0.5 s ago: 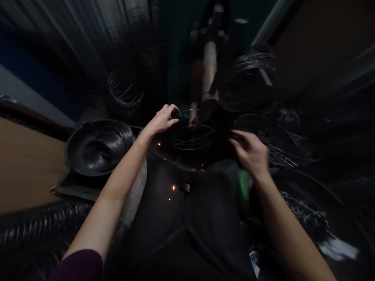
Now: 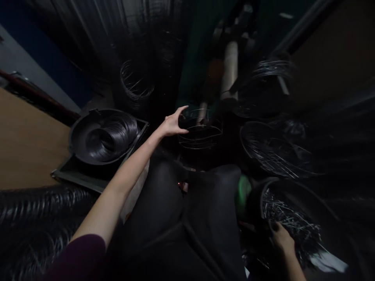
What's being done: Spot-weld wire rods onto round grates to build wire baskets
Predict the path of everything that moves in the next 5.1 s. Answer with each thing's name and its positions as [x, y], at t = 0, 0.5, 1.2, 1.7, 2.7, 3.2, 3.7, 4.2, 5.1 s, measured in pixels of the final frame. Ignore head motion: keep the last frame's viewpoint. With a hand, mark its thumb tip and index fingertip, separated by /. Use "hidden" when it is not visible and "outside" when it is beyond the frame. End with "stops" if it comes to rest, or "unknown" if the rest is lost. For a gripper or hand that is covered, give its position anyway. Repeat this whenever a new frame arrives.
round wire basket: [200, 130] [198, 165] [199, 163] [200, 160] [205, 151] [206, 146] [202, 144] [202, 142] [202, 133]
short wire rod: hidden hidden hidden [202, 157] [203, 148] [204, 140] [207, 135] [208, 136] hidden
left hand: [188, 133]/[188, 107] [204, 170]/[216, 151] [186, 168]/[193, 151] [187, 164]/[196, 149] [186, 152]/[199, 137] [189, 147]/[201, 132] [190, 144]/[201, 129] [192, 142]/[202, 127] [192, 133]/[200, 116]
right hand: [266, 223]/[268, 228] [274, 223]/[278, 228] [218, 184]/[217, 177] [201, 169]/[198, 159] [210, 157]/[200, 149] [210, 149]/[202, 143] [208, 144]/[203, 138] [214, 141]/[214, 140] [214, 128]/[214, 126]

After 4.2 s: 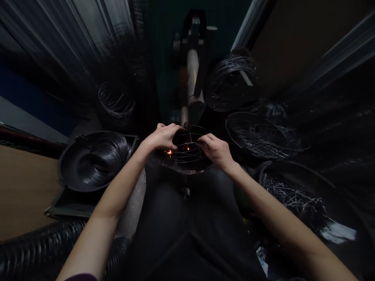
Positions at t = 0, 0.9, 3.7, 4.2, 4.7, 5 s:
round wire basket: [187, 146] [186, 137] outside outside stops
left hand: [178, 149]/[183, 132] [176, 140]/[180, 121] outside outside [133, 206]/[127, 196] [178, 175]/[175, 171]
right hand: [197, 143]/[197, 142] [195, 131]/[195, 128] unknown

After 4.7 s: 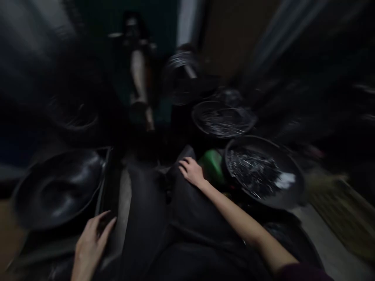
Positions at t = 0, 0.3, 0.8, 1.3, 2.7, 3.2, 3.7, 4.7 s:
round wire grate: hidden hidden [252, 107] [175, 199] [165, 188] [159, 203] [150, 223] [169, 196]
thin wire ring: hidden hidden hidden hidden [175, 177] [171, 193] [166, 214] [169, 198]
left hand: [112, 218]/[107, 211] [157, 176]/[155, 173] [159, 177]/[158, 172] [158, 195]/[158, 184] [138, 196]/[136, 184] [153, 175]/[155, 186] [139, 191]/[146, 179] [151, 192]/[145, 181]
right hand: [178, 168]/[179, 165] [221, 118]/[224, 116] [279, 95]/[271, 98] [194, 138]/[194, 139] [162, 150]/[162, 150] unknown

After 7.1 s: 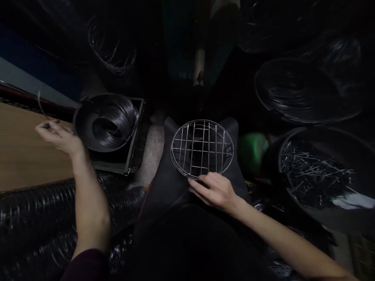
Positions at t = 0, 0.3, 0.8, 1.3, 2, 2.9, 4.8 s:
thin wire ring: hidden [190, 130] [203, 149] [203, 151] [204, 151] [205, 150] hidden
right hand: [196, 183]/[192, 181] [244, 143]/[232, 127] [233, 147]/[233, 142] [229, 159]/[228, 151] [209, 183]/[226, 166] [233, 159]/[234, 150] [283, 156]/[284, 156]

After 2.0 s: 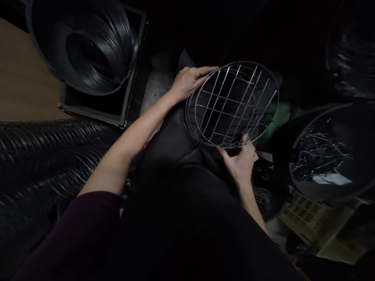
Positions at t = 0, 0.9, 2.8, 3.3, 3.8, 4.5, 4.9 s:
round wire grate: [234, 104] [233, 103] hidden [245, 89] [241, 88] [243, 79] [270, 22]
thin wire ring: [226, 109] [232, 105] hidden hidden hidden hidden hidden
short wire rod: hidden hidden hidden hidden hidden [239, 79] [268, 21]
left hand: [211, 76]/[219, 71] [223, 67]/[223, 59] unknown
right hand: [220, 146]/[243, 131] [265, 122]/[267, 111] [300, 130]/[301, 130] [331, 120]/[328, 118] unknown

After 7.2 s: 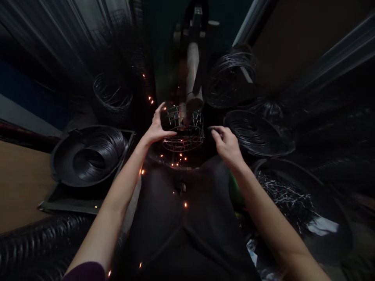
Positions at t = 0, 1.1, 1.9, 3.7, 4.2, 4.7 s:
round wire grate: [183, 129] [187, 148] [190, 144] [184, 128] [179, 121] [182, 143]
short wire rod: hidden [196, 161] [189, 138] hidden hidden hidden
left hand: [176, 136]/[166, 106] [180, 159]/[180, 142] [183, 150]/[182, 132] [156, 147]/[145, 141] [169, 146]/[160, 115] [168, 154]/[152, 125]
right hand: [212, 132]/[209, 131] [198, 168]/[197, 167] [191, 148]/[186, 144] unknown

